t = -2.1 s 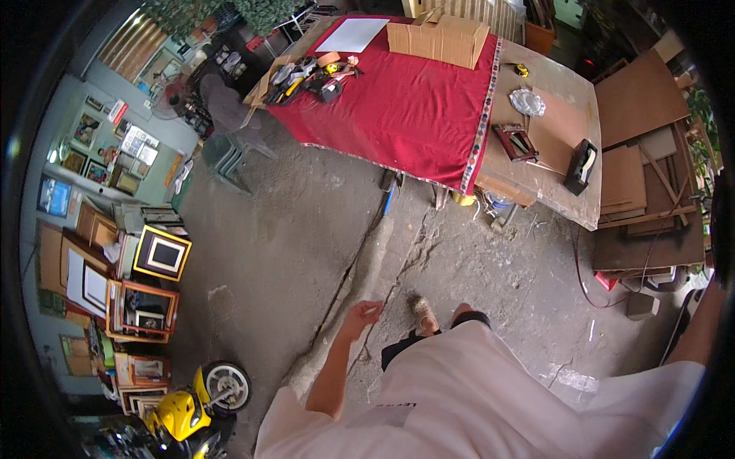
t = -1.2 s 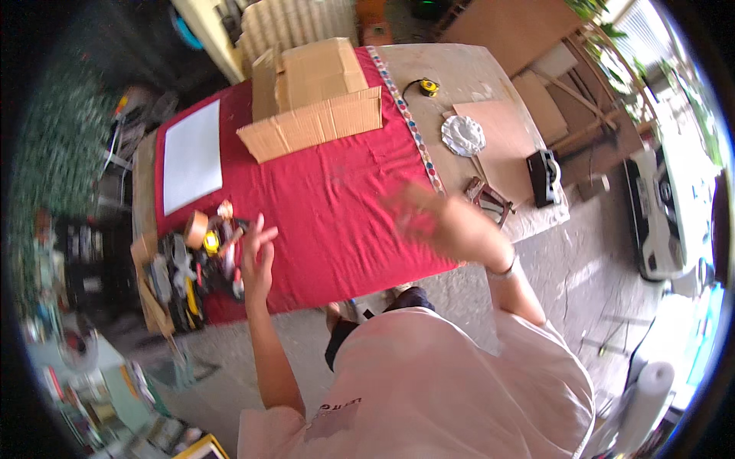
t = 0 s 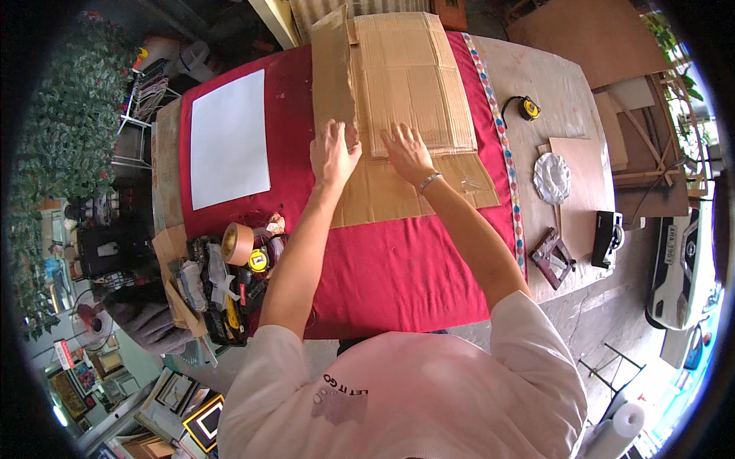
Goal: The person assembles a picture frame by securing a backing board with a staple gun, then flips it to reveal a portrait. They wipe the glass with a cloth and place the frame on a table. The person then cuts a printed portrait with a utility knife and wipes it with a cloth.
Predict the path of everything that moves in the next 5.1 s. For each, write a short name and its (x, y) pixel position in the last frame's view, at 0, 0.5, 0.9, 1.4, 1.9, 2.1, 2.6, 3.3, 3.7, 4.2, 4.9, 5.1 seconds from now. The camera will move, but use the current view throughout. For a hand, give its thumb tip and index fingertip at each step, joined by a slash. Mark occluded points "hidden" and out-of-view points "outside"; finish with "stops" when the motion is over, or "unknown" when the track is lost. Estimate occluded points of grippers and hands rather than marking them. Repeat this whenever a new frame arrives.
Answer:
white wiping cloth: (552, 178) (552, 178) (552, 178) (552, 178) (552, 178) (552, 178) (535, 170) (532, 154) stops
black tape dispenser: (606, 239) (606, 239) (606, 239) (606, 239) (606, 239) (606, 239) (610, 248) (612, 268) stops
plywood backing board: (578, 195) (578, 195) (578, 195) (578, 195) (578, 195) (578, 195) (578, 195) (581, 198) (577, 192) (638, 208) (506, 277) (464, 283)
left hand: (354, 139)/(343, 125) (282, 149)/(283, 155) (300, 146)/(295, 157) (307, 161)/(302, 154) (308, 213)/(306, 207) (456, 227)/(456, 221) (519, 160)/(513, 153) (562, 211)/(539, 204) (570, 206)/(556, 204) (598, 204)/(614, 200) (469, 347)/(459, 319) (444, 355)/(437, 338)
right hand: (391, 150)/(386, 132) (538, 133)/(540, 133) (549, 135)/(544, 136) (450, 143)/(448, 127) (585, 281)/(590, 284) (591, 275)/(603, 284) (592, 270)/(606, 271) (595, 226)/(608, 227) (597, 208)/(601, 210) (651, 254)/(654, 243) (539, 304)/(533, 296) (511, 295)/(504, 295)

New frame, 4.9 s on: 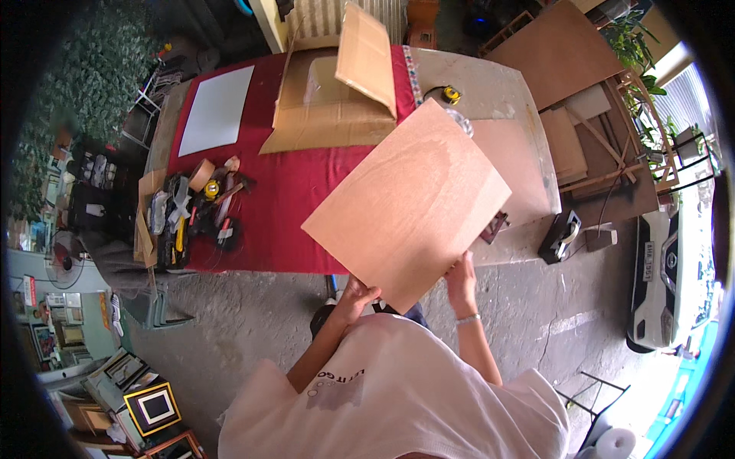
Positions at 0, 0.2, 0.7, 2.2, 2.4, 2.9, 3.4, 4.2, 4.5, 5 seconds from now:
plywood backing board: (407, 204) (378, 229) (358, 237) (257, 159) (257, 159) (257, 159) (257, 159) (257, 159) (257, 159) (390, 202)
printed portrait of man in white shirt: (217, 110) (217, 110) (217, 110) (216, 117) (213, 109) (204, 50) (345, 154) (360, 243) (358, 222) (352, 227)
left hand: (380, 288)/(369, 259) (363, 314)/(361, 301) (269, 315)/(272, 315) (187, 141)/(184, 144) (174, 132)/(176, 138) (167, 113)/(176, 115) (249, 167)/(263, 161) (305, 297)/(305, 295) (326, 299)/(316, 284) (324, 305)/(302, 284)
right hand: (461, 254)/(455, 247) (432, 251)/(425, 251) (415, 229)/(409, 234) (233, 147)/(233, 137) (236, 136)/(236, 133) outside (479, 138)/(484, 144) (404, 306)/(407, 303) (424, 268)/(426, 261) (400, 284)/(414, 271)

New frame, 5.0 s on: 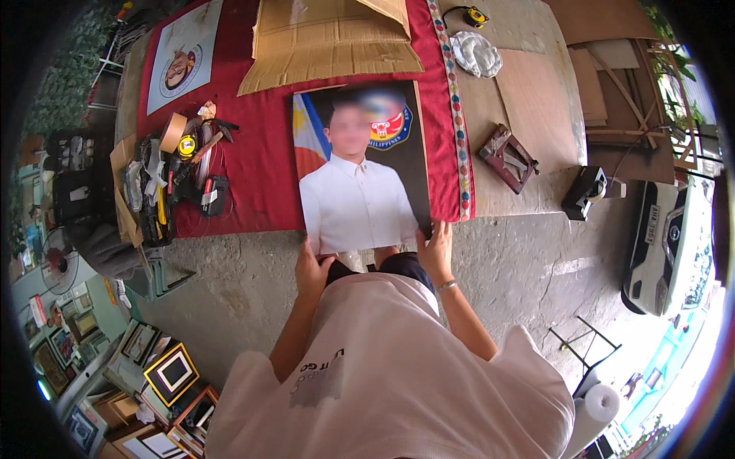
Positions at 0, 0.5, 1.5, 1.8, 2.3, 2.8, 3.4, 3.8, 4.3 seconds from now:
white wiping cloth: (475, 54) (475, 54) (475, 54) (481, 52) (430, 154) (337, 83) (311, 133) (326, 124) (362, 251)
printed portrait of man in white shirt: (362, 168) (362, 169) (364, 168) (366, 165) (359, 165) (358, 167) (349, 172) stops
left hand: (333, 258)/(307, 236) (319, 254)/(303, 236) (327, 265)/(300, 254) (351, 264)/(350, 249) (358, 253)/(363, 248) (363, 251)/(368, 248) (365, 250)/(373, 251) (364, 246)/(373, 251) (356, 284)/(356, 285)
right hand: (418, 232)/(434, 218) (418, 248)/(430, 227) (452, 204)/(466, 188) (479, 70)/(486, 57) (427, 161)/(431, 144) (347, 104)/(329, 85) (331, 142)/(310, 127) (356, 144)/(338, 118) (384, 265)/(365, 247)

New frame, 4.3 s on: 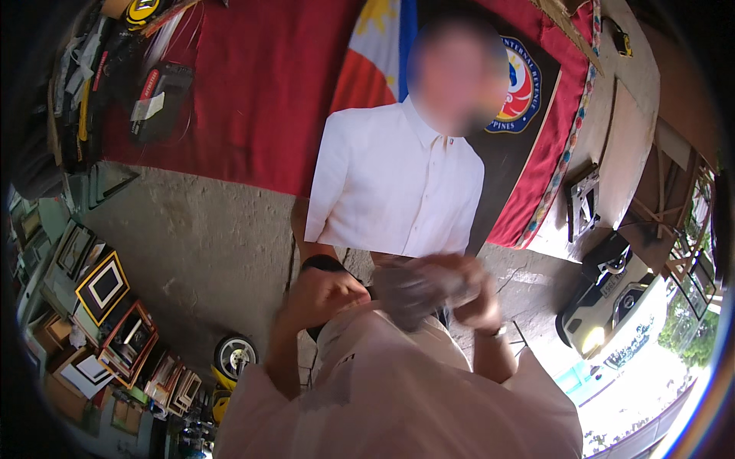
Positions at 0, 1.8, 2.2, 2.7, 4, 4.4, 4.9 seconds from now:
white wiping cloth: (416, 289) (540, 210) stops
left hand: (364, 297)/(358, 291) (348, 133)/(382, 111) stops
right hand: (430, 305)/(413, 273) (390, 181)/(392, 164) (380, 165)/(384, 149) stops

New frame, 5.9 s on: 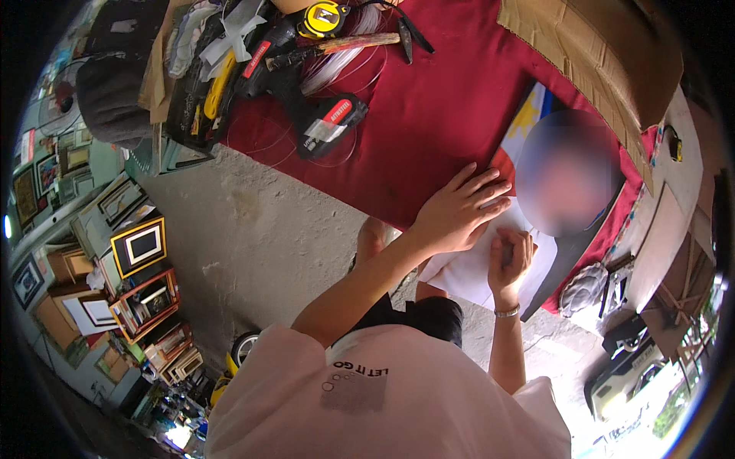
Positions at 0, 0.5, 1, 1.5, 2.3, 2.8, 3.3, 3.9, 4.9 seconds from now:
yellow utility knife: (218, 86) (218, 86) (218, 86) (218, 86) (218, 86) (197, 121) (460, 147) (498, 273) (499, 251)
left hand: (483, 222)/(507, 203) (481, 223)/(503, 197) (489, 217)/(502, 193) (498, 220)/(511, 196) (514, 233)/(525, 204) (510, 234)/(521, 201) (492, 204)/(515, 188) (487, 217)/(505, 195) (495, 240)/(505, 195)
right hand: (498, 240)/(506, 236) (507, 279)/(502, 285) (471, 270)/(477, 274) (475, 274)/(477, 274) (218, 109)/(217, 100) (202, 108)/(202, 104) (435, 183)/(469, 144) (497, 282)/(497, 267) (500, 258)/(511, 239)

